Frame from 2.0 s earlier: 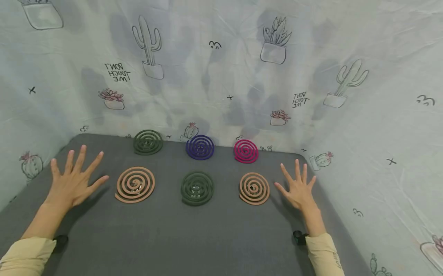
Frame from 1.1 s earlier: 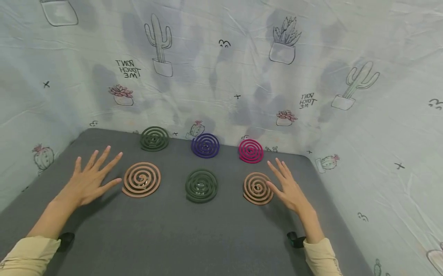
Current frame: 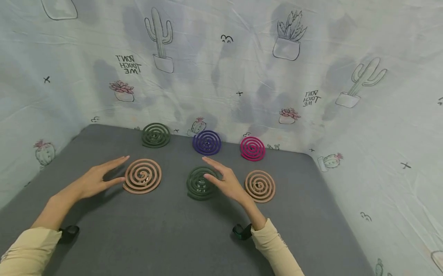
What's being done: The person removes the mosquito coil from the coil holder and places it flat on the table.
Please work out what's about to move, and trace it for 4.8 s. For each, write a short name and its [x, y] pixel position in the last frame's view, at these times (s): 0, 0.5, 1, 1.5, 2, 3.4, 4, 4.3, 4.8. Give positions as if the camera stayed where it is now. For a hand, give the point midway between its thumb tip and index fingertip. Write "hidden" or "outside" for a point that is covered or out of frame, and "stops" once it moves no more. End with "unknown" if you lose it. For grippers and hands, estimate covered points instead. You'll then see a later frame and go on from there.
right hand: [202, 168] [170, 174] [154, 176] [152, 176] stops

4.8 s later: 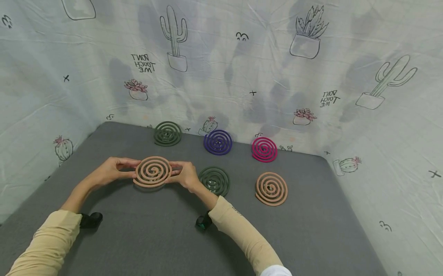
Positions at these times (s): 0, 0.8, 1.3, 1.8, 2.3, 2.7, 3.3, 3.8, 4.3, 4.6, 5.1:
tan spiral mosquito coil: [153, 172] [153, 171] [153, 174] [153, 179] [153, 182] [153, 184] [151, 189] [148, 193] [146, 195] stops
left hand: [134, 170] [134, 169] [134, 173] [133, 178] [133, 182] [132, 183] [131, 188] [127, 192] stops
right hand: [162, 173] [162, 173] [163, 175] [162, 179] [164, 183] [164, 186] [162, 191] [159, 194] [157, 196] stops

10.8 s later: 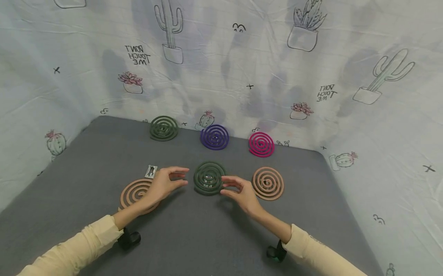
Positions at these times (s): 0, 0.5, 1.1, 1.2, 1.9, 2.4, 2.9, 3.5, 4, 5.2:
left hand: [185, 177] [189, 173] [192, 174] [193, 174] [193, 174] [194, 173] [194, 173] [195, 173] [195, 173] [195, 176]
right hand: [219, 187] [226, 181] stops

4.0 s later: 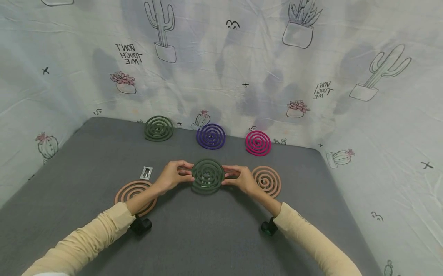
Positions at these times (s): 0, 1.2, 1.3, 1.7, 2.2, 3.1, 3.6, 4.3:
dark green spiral mosquito coil: [208, 175] [209, 176] [209, 176] [208, 178] [207, 181] [206, 186] [205, 189] [205, 196]
left hand: [191, 174] [191, 177] [190, 178] [190, 179] [189, 181] [188, 186] [187, 190] [187, 196]
right hand: [220, 176] [220, 179] [220, 180] [220, 181] [220, 184] [219, 189] [218, 192] [218, 198]

